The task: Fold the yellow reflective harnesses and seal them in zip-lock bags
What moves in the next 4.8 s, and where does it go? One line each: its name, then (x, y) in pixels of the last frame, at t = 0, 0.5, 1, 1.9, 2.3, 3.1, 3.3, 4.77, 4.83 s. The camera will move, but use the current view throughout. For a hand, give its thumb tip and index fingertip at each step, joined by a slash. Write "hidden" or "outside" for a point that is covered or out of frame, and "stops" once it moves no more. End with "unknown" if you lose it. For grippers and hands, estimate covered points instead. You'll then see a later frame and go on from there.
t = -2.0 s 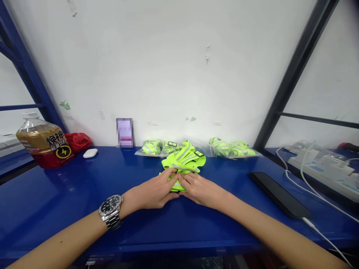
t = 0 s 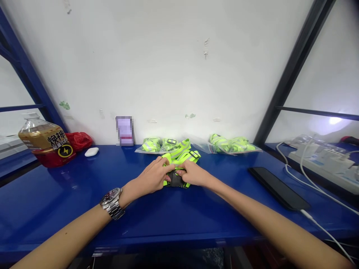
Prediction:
yellow reflective harness: (179, 163) (177, 161) (176, 161) (177, 166) (173, 170) (174, 167) (173, 167) (177, 166) (177, 166)
left hand: (166, 176)/(175, 170) (162, 175)/(175, 170) (171, 186)/(176, 171) (170, 177)/(174, 172) (173, 172)/(174, 165) (165, 164)/(158, 163) (166, 162)/(160, 161) (175, 186)/(176, 166) (174, 184)/(176, 165)
right hand: (180, 174)/(182, 178) (174, 187)/(171, 171) (177, 178)/(173, 173) (178, 176)/(173, 173) (177, 168)/(179, 169) (176, 167)/(180, 168) (177, 167)/(180, 168) (180, 170)/(181, 168) (179, 176)/(181, 169)

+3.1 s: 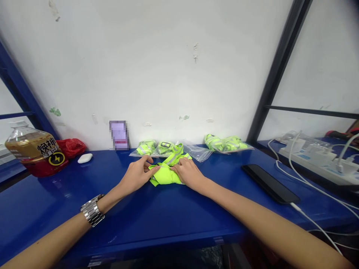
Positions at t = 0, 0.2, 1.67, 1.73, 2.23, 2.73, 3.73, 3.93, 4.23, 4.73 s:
yellow reflective harness: (169, 170) (168, 169) (171, 168) (171, 168) (172, 167) (165, 177) (166, 167) (166, 167) (167, 179) (171, 183)
left hand: (160, 166)/(153, 166) (160, 165)/(155, 164) (170, 188)/(171, 168) (169, 186)/(171, 167) (168, 181)/(172, 167) (170, 173)/(165, 175) (168, 159)/(163, 159) (169, 160)/(163, 160) (170, 170)/(162, 168) (172, 205)/(173, 176)
right hand: (171, 169)/(176, 170) (172, 169)/(176, 170) (175, 172)/(176, 170) (174, 178)/(176, 171) (176, 180)/(175, 173) (174, 170)/(176, 174) (170, 177)/(171, 160) (171, 179)/(172, 163) (173, 193)/(174, 171) (175, 197)/(177, 183)

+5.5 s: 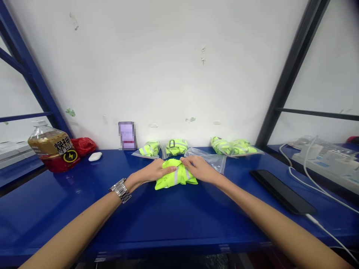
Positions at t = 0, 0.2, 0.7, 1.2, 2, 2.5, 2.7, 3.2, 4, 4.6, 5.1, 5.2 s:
yellow reflective harness: (176, 174) (170, 172) (174, 175) (173, 174) (182, 159) (178, 156) (176, 157) (177, 153) (181, 159) (183, 159) (176, 153) (173, 152)
left hand: (177, 169)/(163, 174) (174, 165)/(171, 165) (178, 192)/(175, 172) (168, 185)/(170, 173) (187, 170)/(178, 158) (184, 161)/(180, 148) (183, 159)/(179, 148) (181, 163)/(170, 158) (186, 171)/(174, 160) (185, 171)/(175, 159) (176, 164)/(168, 152) (172, 161)/(166, 150)
right hand: (178, 162)/(184, 171) (170, 186)/(178, 167) (172, 186)/(175, 167) (175, 186)/(176, 168) (189, 162)/(185, 147) unknown

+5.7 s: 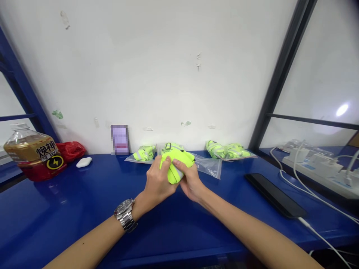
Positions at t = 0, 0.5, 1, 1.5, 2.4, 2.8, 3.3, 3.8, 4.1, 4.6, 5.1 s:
yellow reflective harness: (177, 164) (178, 167) (181, 165) (182, 165) (183, 166) (186, 164) (221, 143) (227, 142) (208, 150) (187, 164) (183, 170)
clear zip-lock bag: (206, 166) (206, 166) (206, 166) (206, 166) (206, 166) (206, 166) (206, 166) (187, 170) (168, 178) (153, 172) (149, 175)
left hand: (177, 173)/(172, 159) (180, 177)/(175, 162) (181, 179)/(175, 157) (185, 182)/(174, 151) (183, 181)/(177, 155) (189, 185)/(180, 153) (189, 173)/(190, 163) (194, 178)/(199, 175) (172, 195)/(172, 170) (177, 186)/(170, 146) (179, 188)/(173, 149)
right hand: (174, 161)/(174, 153) (176, 169)/(174, 155) (172, 169)/(173, 154) (174, 165)/(174, 153) (175, 165)/(175, 154) (177, 163)/(180, 152) (213, 138)/(219, 137) (221, 136)/(228, 134) (200, 147)/(205, 144) (194, 160)/(188, 156) (182, 165)/(178, 166)

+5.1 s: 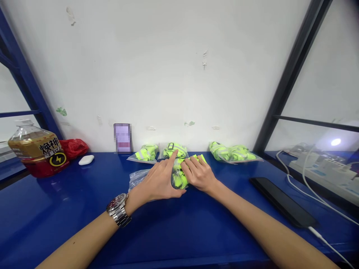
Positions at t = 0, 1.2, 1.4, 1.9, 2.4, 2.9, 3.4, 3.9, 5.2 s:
yellow reflective harness: (186, 172) (185, 184) (184, 185) (183, 177) (185, 175) (186, 172) (185, 177) (180, 175) (156, 180)
clear zip-lock bag: (154, 179) (152, 187) (150, 186) (147, 178) (149, 179) (151, 169) (155, 172) (155, 172) (158, 179)
left hand: (183, 190)/(177, 150) (178, 198)/(176, 156) (178, 199)/(178, 156) (173, 189)/(180, 159) (179, 189)/(189, 167) (177, 186)/(183, 156) (178, 180)/(179, 165) (174, 174)/(176, 159) (177, 188)/(184, 176)
right hand: (186, 167)/(181, 167) (182, 192)/(178, 172) (180, 193)/(178, 182) (183, 174)/(185, 157) unknown

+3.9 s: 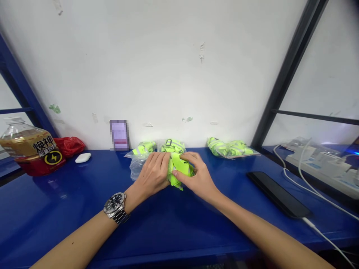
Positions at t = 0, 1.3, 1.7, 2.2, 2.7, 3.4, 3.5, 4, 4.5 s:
yellow reflective harness: (177, 170) (152, 176) (162, 170) (155, 176) (163, 167) (164, 163) (164, 159) (178, 162) (175, 168)
clear zip-lock bag: (150, 168) (153, 175) (161, 170) (156, 175) (164, 166) (165, 162) (165, 159) (178, 157) (175, 164)
left hand: (171, 170)/(172, 155) (174, 184)/(181, 171) (170, 175)/(174, 156) (182, 185)/(181, 174) (178, 171)/(172, 150) (177, 172)/(170, 143) (178, 172)/(169, 141) (160, 145)/(161, 147) (160, 147)/(157, 149)
right hand: (176, 172)/(179, 158) (172, 176)/(174, 182) (176, 177)/(171, 170) (173, 192)/(172, 195) (175, 184)/(171, 175) (174, 185)/(176, 183) (179, 172)/(178, 173) (192, 144)/(191, 144) (192, 145)/(191, 148)

